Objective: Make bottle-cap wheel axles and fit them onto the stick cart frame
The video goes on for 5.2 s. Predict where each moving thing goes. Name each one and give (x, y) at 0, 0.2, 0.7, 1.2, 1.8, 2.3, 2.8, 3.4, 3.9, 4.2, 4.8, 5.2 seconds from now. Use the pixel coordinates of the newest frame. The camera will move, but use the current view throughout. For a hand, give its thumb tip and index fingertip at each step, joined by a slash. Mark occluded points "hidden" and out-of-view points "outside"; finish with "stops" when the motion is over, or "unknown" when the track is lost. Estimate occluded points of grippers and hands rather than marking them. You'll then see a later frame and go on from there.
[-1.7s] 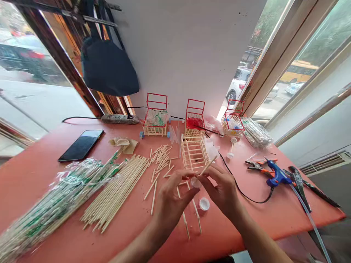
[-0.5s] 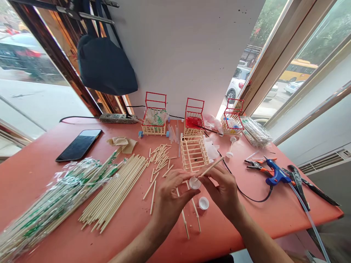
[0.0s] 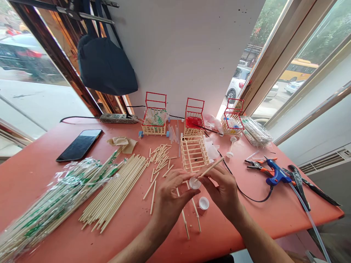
wooden axle stick: (210, 169) (210, 169) (209, 168) (208, 168) (206, 167) (205, 168) (205, 167) (204, 168) (203, 166) stops
right hand: (200, 175)/(203, 188) (200, 175)/(203, 186) (200, 174)/(202, 187) (201, 174)/(199, 184) (200, 175)/(198, 182) (200, 174)/(200, 185) (200, 175)/(200, 184) (200, 174)/(201, 184) (199, 174)/(197, 182) (199, 174)/(198, 182) (200, 174)/(197, 179) (203, 171)/(200, 174)

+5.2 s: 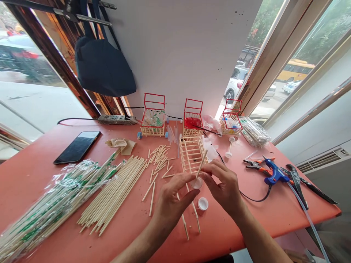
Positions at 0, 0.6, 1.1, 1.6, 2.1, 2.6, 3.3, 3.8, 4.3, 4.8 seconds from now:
white bottle cap: (197, 184) (197, 184) (197, 184) (197, 184) (196, 183) (196, 184) (196, 186) (196, 185) (200, 179) (196, 176)
wooden axle stick: (201, 165) (202, 165) (202, 165) (202, 166) (205, 168) (204, 169) (207, 171) (208, 170) (220, 162) (214, 161)
left hand: (198, 187)/(200, 177) (197, 188)/(200, 176) (198, 187)/(200, 176) (197, 188)/(201, 178) (197, 187)/(198, 174) (198, 187)/(199, 177) (198, 187)/(199, 181) (198, 187)/(199, 179) (200, 190)/(195, 166) (197, 185)/(192, 166)
right hand: (201, 172)/(198, 174) (201, 172)/(198, 175) (202, 171)/(199, 174) (200, 174)/(199, 178) (200, 174)/(204, 182) (199, 175)/(201, 181) (198, 177)/(199, 182) (200, 175)/(201, 184) (212, 164)/(209, 171) (208, 160)/(204, 168)

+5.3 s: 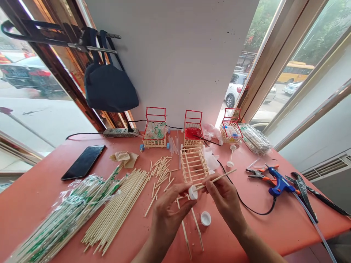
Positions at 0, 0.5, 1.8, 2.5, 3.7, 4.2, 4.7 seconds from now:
white bottle cap: (193, 192) (192, 194) (200, 194) (195, 194) (205, 184) (195, 190) (191, 197)
wooden axle stick: (216, 179) (220, 188) (222, 189) (215, 194) (227, 172) (219, 180) (213, 191)
left hand: (194, 197)/(193, 187) (193, 200)/(190, 188) (200, 206)/(197, 183) (193, 197)/(192, 186) (171, 181)/(173, 180) (192, 197)/(186, 176) (197, 205)/(194, 189)
right hand: (207, 181)/(204, 187) (206, 188)/(204, 194) (208, 191)/(206, 195) (202, 193)/(199, 199) (221, 171)/(216, 179) (209, 181)/(206, 187) (200, 193)/(198, 200)

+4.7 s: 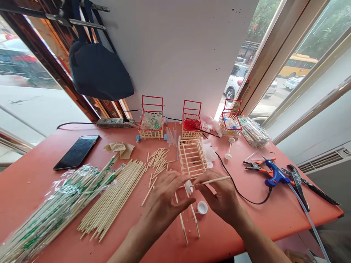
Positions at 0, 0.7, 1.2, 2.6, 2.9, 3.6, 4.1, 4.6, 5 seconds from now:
white bottle cap: (189, 187) (188, 190) (190, 188) (190, 187) (190, 187) (190, 187) (192, 190) (202, 200) (200, 199)
wooden axle stick: (211, 181) (207, 189) (213, 184) (213, 182) (215, 183) (214, 180) (218, 190) (231, 209) (227, 201)
left hand: (194, 195)/(191, 180) (195, 193)/(192, 186) (195, 192)/(193, 180) (196, 190)/(193, 179) (196, 191)/(193, 180) (195, 191)/(193, 179) (198, 195)/(195, 182) (207, 209)/(205, 193) (207, 206)/(203, 191)
right hand: (197, 183)/(196, 190) (193, 189)/(192, 195) (198, 185)/(196, 191) (198, 183)/(196, 188) (199, 184)/(198, 189) (204, 185)/(203, 174) (201, 189)/(198, 192) (211, 203)/(206, 204) (209, 199)/(206, 200)

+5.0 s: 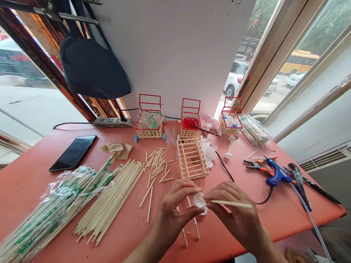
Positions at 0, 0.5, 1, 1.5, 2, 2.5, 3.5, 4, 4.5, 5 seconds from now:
white bottle cap: (200, 200) (196, 197) (195, 196) (194, 195) stops
wooden axle stick: (228, 203) (223, 194) (220, 192) (218, 191) (215, 188) (215, 186) (209, 184) (207, 183) stops
left hand: (206, 208)/(203, 192) (204, 205)/(200, 190) (202, 203)/(198, 188) (201, 201)/(197, 186) (200, 200)/(196, 185) (203, 206)/(196, 176) (199, 199)/(196, 184) (199, 198)/(195, 186) stops
right hand: (209, 201)/(205, 202) (206, 195)/(203, 199) (204, 193)/(201, 197) (203, 193)/(197, 195) (201, 190)/(197, 194) (201, 188)/(199, 193) (196, 188)/(195, 192) stops

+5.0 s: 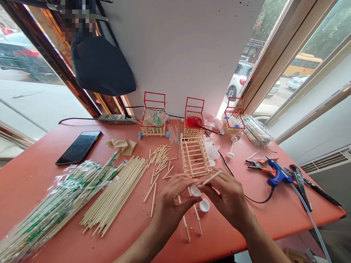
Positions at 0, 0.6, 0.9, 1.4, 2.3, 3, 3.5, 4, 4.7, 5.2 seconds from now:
white bottle cap: (196, 190) (196, 189) (196, 190) (197, 189) (204, 185) (229, 167) (234, 160) (227, 161) (202, 181) (195, 184)
wooden axle stick: (210, 179) (210, 179) (210, 179) (209, 178) (221, 164) (234, 152) (236, 149) (234, 153) (217, 165) (211, 168)
left hand: (203, 195)/(200, 183) (203, 194)/(200, 182) (203, 194)/(200, 184) (203, 195)/(201, 182) (182, 175)/(186, 174) (156, 160)/(160, 163) (163, 166)/(160, 165) unknown
right hand: (200, 182)/(200, 191) (201, 183)/(201, 191) (200, 183)/(202, 192) (200, 182)/(202, 191) (214, 166)/(210, 175) (235, 152)/(230, 157) (231, 155)/(235, 160) (234, 153)/(231, 157) (215, 164)/(209, 169) (210, 167)/(203, 172)

